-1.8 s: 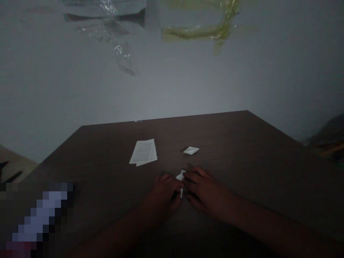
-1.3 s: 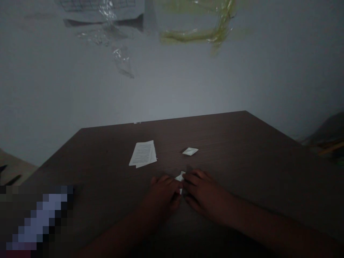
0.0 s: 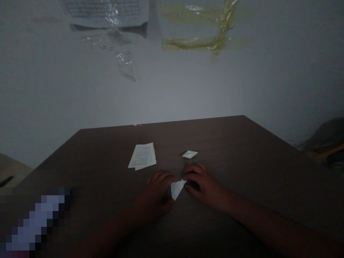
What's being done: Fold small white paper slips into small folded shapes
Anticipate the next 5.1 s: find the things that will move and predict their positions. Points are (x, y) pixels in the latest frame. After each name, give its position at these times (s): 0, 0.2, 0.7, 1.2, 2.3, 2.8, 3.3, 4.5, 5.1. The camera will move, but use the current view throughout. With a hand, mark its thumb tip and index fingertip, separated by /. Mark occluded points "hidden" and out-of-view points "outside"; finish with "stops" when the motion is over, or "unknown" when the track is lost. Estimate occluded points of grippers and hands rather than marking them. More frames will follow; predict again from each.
small folded white paper slip: (177, 188) (178, 189) (179, 189) (179, 191) (182, 188) (183, 187) (181, 189) (176, 181) (180, 187)
left hand: (166, 200)/(179, 183) (166, 199)/(179, 184) (167, 202)/(181, 186) (168, 204)/(183, 190) (172, 209)/(187, 190) (171, 204)/(187, 190) (172, 199)/(185, 190) (169, 186)/(178, 172) (171, 196)/(182, 174)
right hand: (187, 186)/(181, 182) (187, 188)/(182, 184) (185, 186)/(181, 183) (184, 185)/(181, 185) (192, 188)/(184, 188) (190, 188)/(190, 191) (188, 186)/(184, 188) (184, 194)/(176, 188) (184, 195)/(172, 185)

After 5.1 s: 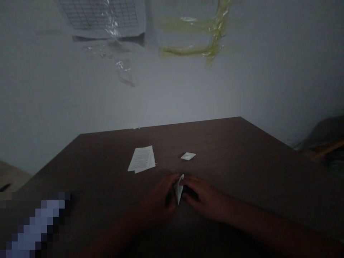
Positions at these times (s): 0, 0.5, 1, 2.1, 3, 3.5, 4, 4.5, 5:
small folded white paper slip: (179, 188) (180, 190) (181, 189) (181, 187) (183, 194) (179, 196) stops
left hand: (171, 198)/(181, 176) (169, 195)/(180, 177) (168, 193)/(177, 177) (175, 198)/(179, 193) (175, 191)/(174, 194) (171, 198)/(177, 198) (166, 208)/(177, 202) (166, 199)/(175, 197) (167, 198)/(174, 200)
right hand: (184, 197)/(172, 187) (179, 205)/(173, 199) (180, 212)/(171, 189) (180, 194)/(184, 191) (181, 188)/(185, 187) (181, 195)/(179, 197) (186, 201)/(180, 194) (183, 208)/(176, 193) (183, 206)/(177, 193)

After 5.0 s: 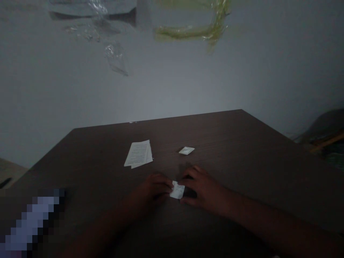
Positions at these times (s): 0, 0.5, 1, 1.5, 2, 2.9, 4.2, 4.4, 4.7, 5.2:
left hand: (165, 193)/(172, 195) (167, 185)/(172, 190) (169, 188)/(172, 188) (174, 189)/(176, 193) (172, 191)/(180, 193) (169, 193)/(181, 192) (166, 191)/(177, 192) (167, 193)/(179, 192) (168, 194)/(177, 194) (173, 191)/(175, 192)
right hand: (181, 201)/(175, 188) (177, 201)/(173, 190) (177, 192)/(178, 192) (180, 190)/(178, 191) (182, 190)/(182, 194) (183, 195)/(181, 200) (183, 192)/(177, 193) (183, 191)/(175, 191) (182, 192)/(177, 195) (177, 192)/(180, 192)

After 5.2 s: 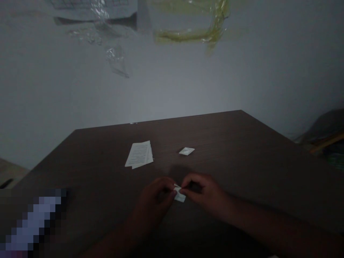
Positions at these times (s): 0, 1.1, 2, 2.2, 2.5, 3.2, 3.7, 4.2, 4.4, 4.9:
small folded white paper slip: (180, 193) (175, 195) (181, 205) (181, 204) (182, 200) (181, 197) (178, 200) (180, 196) (180, 194) (177, 191)
left hand: (173, 191)/(175, 193) (163, 199)/(172, 194) (174, 217)/(182, 211) (171, 220)/(181, 217) (174, 218)/(181, 215) (174, 206)/(178, 210) (173, 210)/(181, 207) (171, 198)/(173, 200) (168, 193)/(171, 195) (165, 190)/(170, 188)
right hand: (177, 193)/(181, 193) (183, 208)/(178, 209) (183, 202)/(177, 200) (182, 202)/(179, 202) (184, 200)/(179, 198) (184, 207)/(178, 196) (181, 202)/(181, 202) (182, 193)/(182, 198) stops

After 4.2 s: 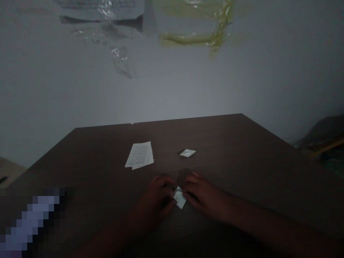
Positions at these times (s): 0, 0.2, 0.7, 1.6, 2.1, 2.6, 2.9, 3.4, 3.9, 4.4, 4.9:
small folded white paper slip: (180, 198) (180, 196) (177, 193) (177, 195) (177, 193) (175, 192) (174, 191) (174, 192) (175, 191) (176, 191) (177, 190)
left hand: (171, 200)/(173, 202) (167, 194)/(170, 196) (165, 192)/(170, 190) (169, 189)/(168, 195) (169, 187)/(167, 195) (165, 193)/(172, 184) (162, 193)/(172, 182) (158, 196)/(171, 183) (164, 195)/(173, 185) (165, 197)/(175, 193) (166, 195)/(175, 194)
right hand: (182, 195)/(182, 200) (183, 193)/(183, 198) (184, 193)/(182, 198) (181, 189)/(182, 193) (180, 191)/(177, 191) (179, 202)/(173, 194) (180, 204)/(174, 194) (179, 206)/(172, 191) (181, 205)/(172, 190) (182, 203)/(172, 189) (185, 190)/(179, 182)

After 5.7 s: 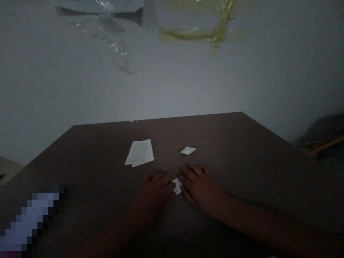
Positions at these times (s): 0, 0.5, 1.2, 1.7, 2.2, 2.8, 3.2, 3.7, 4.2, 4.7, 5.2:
left hand: (168, 193)/(174, 192) (167, 190)/(174, 192) (167, 191)/(176, 177) (172, 195)/(178, 192) (168, 191)/(172, 193) (169, 187)/(170, 192) (169, 188)/(169, 192) (169, 187)/(169, 192) (164, 189)/(167, 187) (165, 198)/(179, 190) (170, 213)/(181, 193)
right hand: (181, 188)/(176, 179) (176, 191)/(175, 177) (180, 190)/(178, 185) (184, 195)/(180, 196) (184, 189)/(183, 194) (180, 186)/(183, 190) (178, 187)/(183, 190) (180, 186)/(184, 190) (180, 187)/(183, 185) (180, 183)/(184, 178) (183, 187)/(185, 183)

